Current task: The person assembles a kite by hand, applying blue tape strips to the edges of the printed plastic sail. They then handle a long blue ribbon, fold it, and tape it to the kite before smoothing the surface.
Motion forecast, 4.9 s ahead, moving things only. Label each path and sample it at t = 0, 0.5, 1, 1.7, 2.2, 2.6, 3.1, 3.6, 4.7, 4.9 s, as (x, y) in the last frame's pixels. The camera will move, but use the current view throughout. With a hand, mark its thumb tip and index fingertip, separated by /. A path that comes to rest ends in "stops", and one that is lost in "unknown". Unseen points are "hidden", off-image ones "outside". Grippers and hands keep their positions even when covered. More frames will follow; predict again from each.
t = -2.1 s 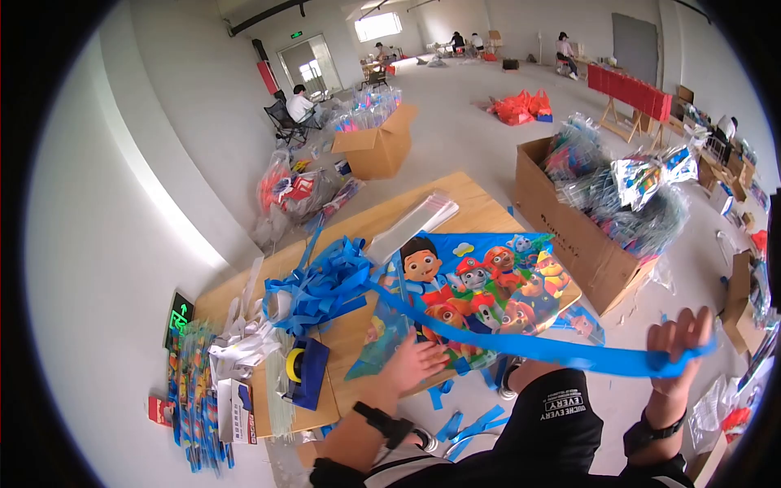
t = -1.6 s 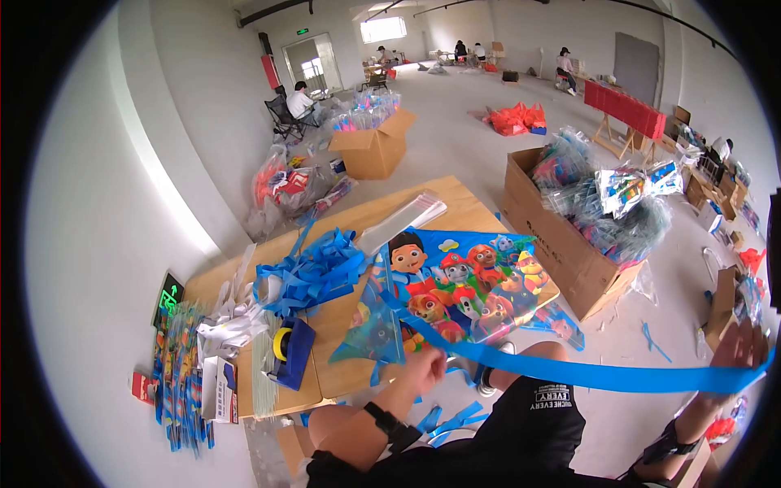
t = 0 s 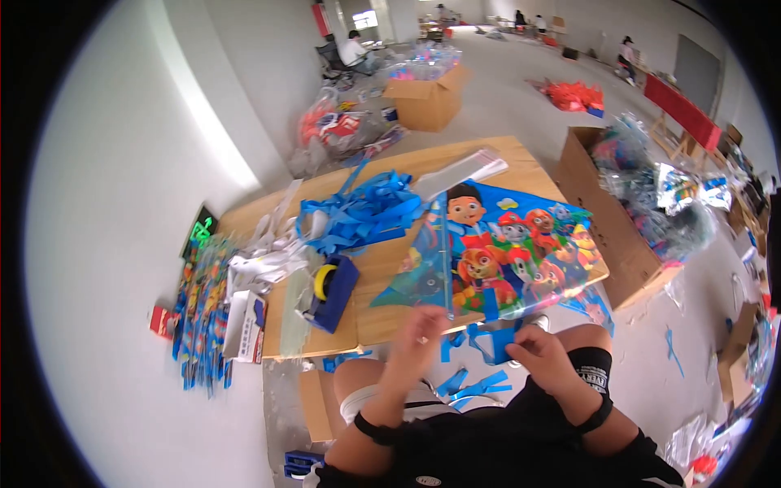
long blue ribbon: (500, 343) (529, 354) (524, 358) (516, 356) (490, 349) (504, 344) (510, 354) (487, 363) stops
left hand: (437, 319)/(434, 318) (300, 296)/(306, 308) (285, 281)/(303, 294) (309, 328)/(309, 330) (340, 320)/(404, 328) (460, 337)/(484, 333) (442, 330)/(476, 347) (428, 331)/(484, 344) (434, 334)/(454, 325) (469, 360)/(471, 338)
right hand: (509, 349)/(513, 347) (540, 360)/(543, 360) (531, 363)/(535, 362) (522, 360)/(525, 361) (493, 364)/(492, 359) (507, 350)/(503, 349) (514, 364)/(515, 359) (496, 387)/(496, 376) (501, 391)/(501, 384) (506, 384)/(506, 380)

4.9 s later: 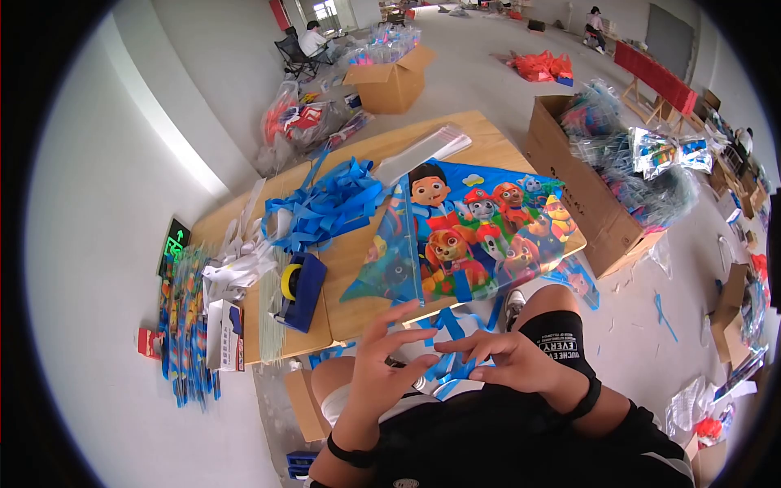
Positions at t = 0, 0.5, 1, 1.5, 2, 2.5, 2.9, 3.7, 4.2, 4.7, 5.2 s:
long blue ribbon: (454, 361) (456, 361) (473, 335) (466, 332) (466, 352) (459, 353) (459, 352) (461, 352) (467, 345) stops
left hand: (430, 356)/(429, 332) (436, 356)/(431, 343) (425, 346)/(434, 340) (432, 334)/(451, 329) (432, 329)/(441, 326) (442, 334)/(430, 323) (435, 331)/(437, 319) (447, 343)/(432, 297) (418, 330)/(441, 320) stops
right hand: (472, 379)/(471, 375) (473, 376)/(472, 371) (479, 339)/(486, 337) (475, 342)/(476, 339) (475, 359)/(477, 356) (470, 361)/(468, 358) (471, 361)/(473, 357) (464, 351)/(468, 349) (469, 344)/(474, 346) stops

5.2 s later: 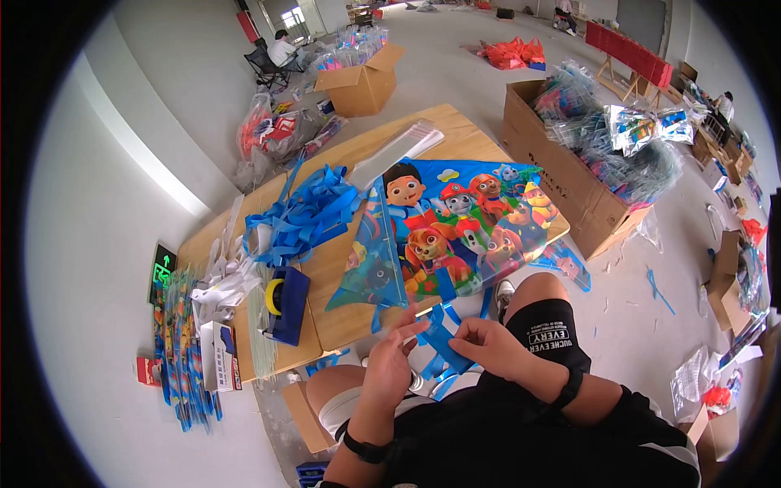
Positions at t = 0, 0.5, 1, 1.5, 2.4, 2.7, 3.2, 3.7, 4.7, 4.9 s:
long blue ribbon: (447, 346) (445, 348) (444, 350) (458, 346) (479, 299) (473, 291) stops
left hand: (393, 334)/(424, 326) (401, 336)/(423, 327) (402, 332)/(400, 316) (437, 326)/(432, 322) (464, 282)/(459, 278) (461, 267)/(457, 265) (461, 269)/(455, 267) (456, 258)/(453, 265) (458, 270)/(453, 269) (462, 270)/(456, 267)
right hand: (450, 345)/(457, 348) (451, 346)/(458, 349) (451, 352)/(458, 354) (471, 369)/(476, 365) (476, 308)/(467, 316) (475, 302)/(471, 314) (477, 302)/(476, 313) (476, 304)/(476, 312) (476, 313)/(476, 319) (477, 311)/(477, 318)

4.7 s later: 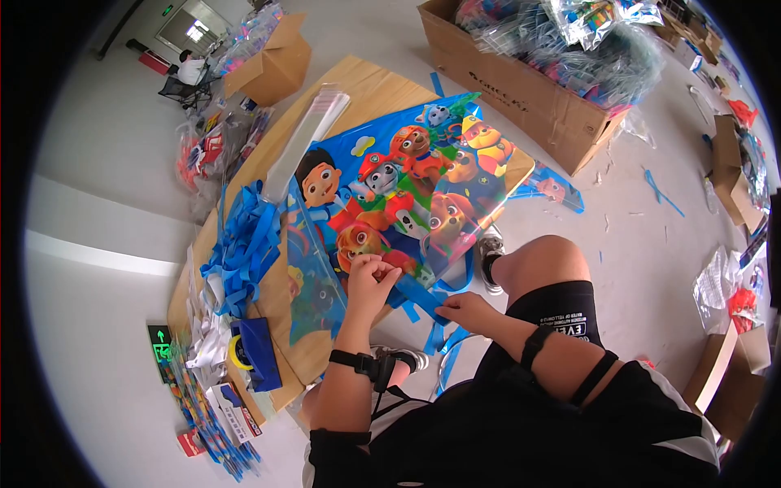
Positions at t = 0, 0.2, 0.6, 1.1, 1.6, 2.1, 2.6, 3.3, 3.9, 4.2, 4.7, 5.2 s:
blue cartoon-printed kite: (384, 210) (384, 210) (384, 210) (384, 210) (384, 210) (384, 210) (384, 210) (390, 205) (391, 222) (392, 219) (387, 217) (387, 234)
long blue ribbon: (421, 295) (423, 294) (425, 293) (426, 293) (427, 292) (427, 291) (450, 286) (437, 308) (437, 308) (437, 308) (437, 308) hidden
left hand: (397, 271)/(391, 271) (403, 269)/(395, 267) (406, 266)/(397, 266) (405, 266)/(396, 265) (406, 266)/(397, 266) (407, 267)/(396, 265) (400, 282)/(400, 262) (349, 303)/(316, 298) (383, 337)/(341, 322) (380, 339)/(354, 322) (372, 347)/(359, 341) (405, 398)/(395, 380)
right hand: (436, 312)/(442, 314) (437, 309)/(442, 312) (439, 308)/(445, 312) (440, 309)/(446, 311) (440, 308)/(445, 310) (441, 308)/(445, 310) (449, 307)/(453, 282) (417, 351)/(413, 356) unknown

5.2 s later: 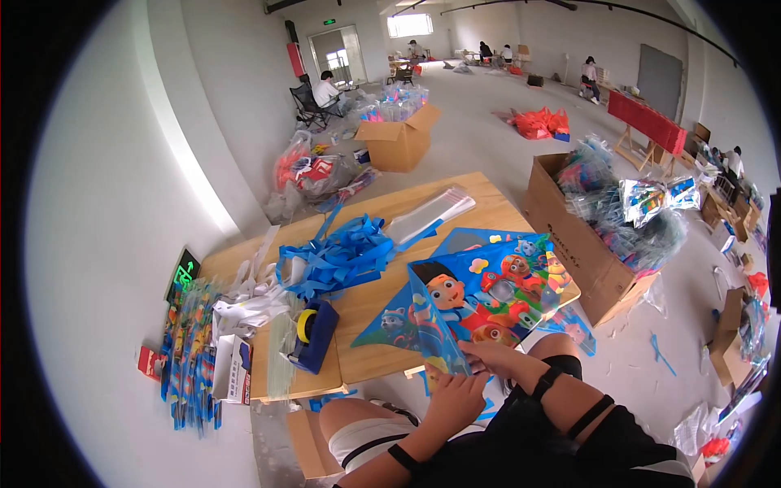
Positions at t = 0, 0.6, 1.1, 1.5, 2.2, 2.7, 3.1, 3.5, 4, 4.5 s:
blue cartoon-printed kite: (476, 303) (493, 312) (536, 270) (513, 243) (459, 328) (484, 349) (485, 348) (483, 361) (481, 368) (475, 372)
long blue ribbon: hidden hidden hidden hidden (516, 448) (561, 367) (559, 366) (546, 394) (537, 412) (533, 411)
left hand: (478, 395)/(483, 374) (366, 336)/(308, 313) (418, 332)/(409, 318) (394, 319)/(391, 298) (406, 336)/(409, 324) (400, 360)/(392, 344) (394, 369)/(381, 358) (393, 397)/(376, 392) (392, 396)/(375, 397) (386, 402)/(376, 402)
right hand: (462, 346)/(459, 359) (595, 267)/(582, 259) (697, 226)/(692, 216) (650, 231)/(654, 231) (542, 279)/(533, 272) (574, 284)/(566, 269) (569, 269)/(564, 259) (558, 293)/(550, 285) (544, 308)/(548, 277) (528, 312)/(528, 304)

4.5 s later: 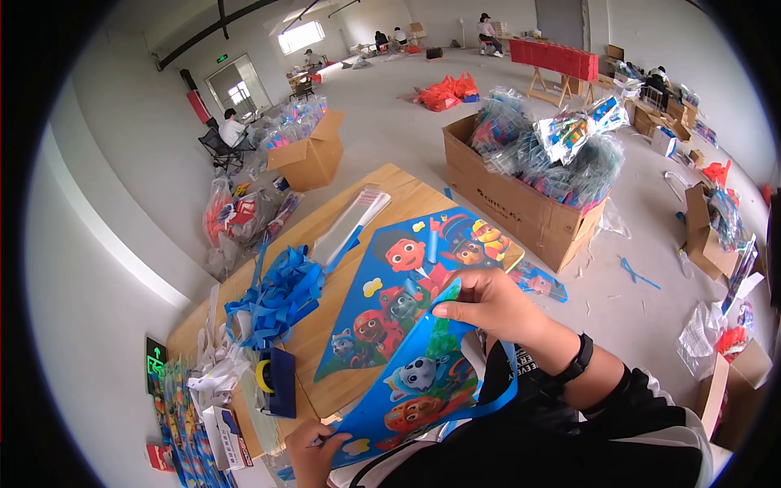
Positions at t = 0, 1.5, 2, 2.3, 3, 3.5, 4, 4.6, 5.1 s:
blue cartoon-printed kite: (411, 386) (409, 383) (411, 382) (410, 383) (394, 315) (413, 288) (409, 289) stops
long blue ribbon: (505, 393) (491, 382) (493, 380) (497, 383) (459, 279) (444, 245) (438, 200) (430, 203) (429, 202)
left hand: (342, 435)/(332, 438) (343, 437)/(328, 439) (341, 434)/(330, 437) (340, 429)/(331, 430) (332, 356)/(325, 362) (361, 299)/(357, 306) (353, 298)/(350, 305) stops
right hand: (438, 315)/(436, 305) (420, 311)/(424, 315) (423, 303)/(441, 310) (422, 303)/(442, 311) (427, 354)/(419, 347) (452, 338)/(445, 326) (405, 328)/(402, 301) stops

